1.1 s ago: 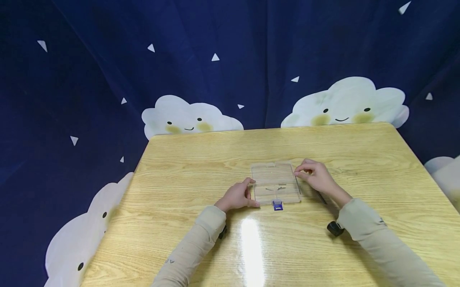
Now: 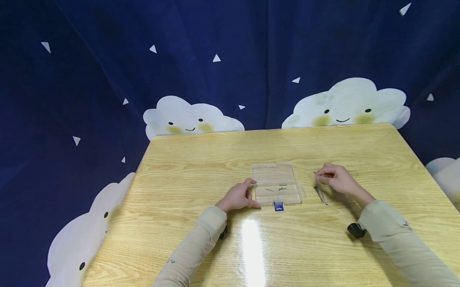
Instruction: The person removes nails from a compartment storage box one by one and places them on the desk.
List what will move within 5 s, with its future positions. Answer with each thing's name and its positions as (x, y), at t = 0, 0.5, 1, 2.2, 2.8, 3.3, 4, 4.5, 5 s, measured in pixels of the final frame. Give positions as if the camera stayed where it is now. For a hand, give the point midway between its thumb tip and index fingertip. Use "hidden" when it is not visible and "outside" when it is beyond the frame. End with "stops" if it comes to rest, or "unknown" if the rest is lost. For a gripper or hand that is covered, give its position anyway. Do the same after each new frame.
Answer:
right hand: (317, 178) (321, 184) (320, 186) (308, 182) (294, 183) (280, 186) (268, 194) (265, 198) (265, 201)

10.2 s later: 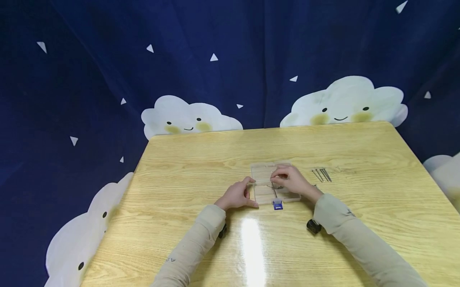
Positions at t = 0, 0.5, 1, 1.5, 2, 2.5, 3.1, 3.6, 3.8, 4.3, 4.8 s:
long metal nail: (275, 191) (279, 189) (287, 189) (298, 189) (309, 190) (320, 192) (324, 193) (323, 194) (323, 194) (323, 194) hidden
right hand: (272, 179) (279, 177) (287, 177) (298, 177) (307, 178) (317, 179) (321, 183) (320, 183) (319, 181) (311, 179) (298, 179)

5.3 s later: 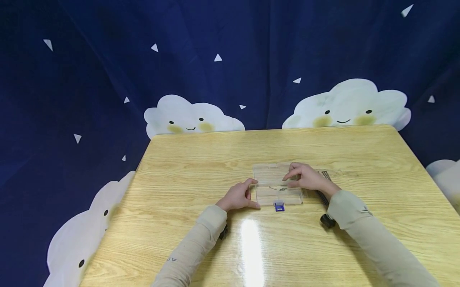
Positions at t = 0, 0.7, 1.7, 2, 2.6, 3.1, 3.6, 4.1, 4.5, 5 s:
short dark nail: (283, 189) (283, 189) hidden hidden (284, 190) (292, 186) (299, 178) (303, 168) (304, 165) (305, 163)
right hand: (287, 184) (283, 189) (282, 191) (283, 191) (286, 188) (293, 183) (299, 174) (303, 164) (304, 162) (305, 161)

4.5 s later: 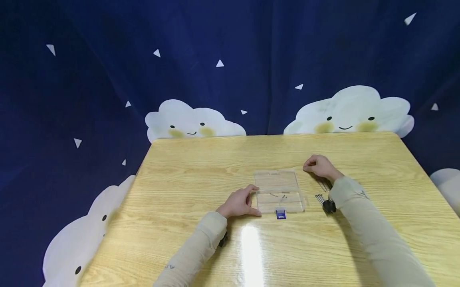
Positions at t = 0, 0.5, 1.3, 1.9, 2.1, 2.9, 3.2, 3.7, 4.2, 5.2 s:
short metal nail: hidden hidden (285, 197) (285, 197) (285, 197) (285, 196) (285, 196) (286, 195) (288, 192) (303, 171)
right hand: (305, 168) (306, 166) (302, 177) (292, 191) (291, 194) (287, 196) (287, 196) (288, 196) (291, 192) (306, 170)

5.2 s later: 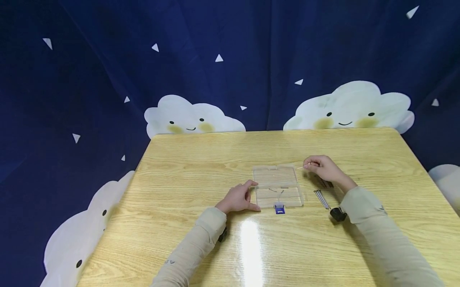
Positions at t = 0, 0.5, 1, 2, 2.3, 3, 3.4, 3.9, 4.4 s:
short metal nail: (302, 167) (310, 159) (309, 163) stops
right hand: (305, 166) (312, 158) (314, 162) (306, 170) (301, 174) (289, 189) (286, 190) stops

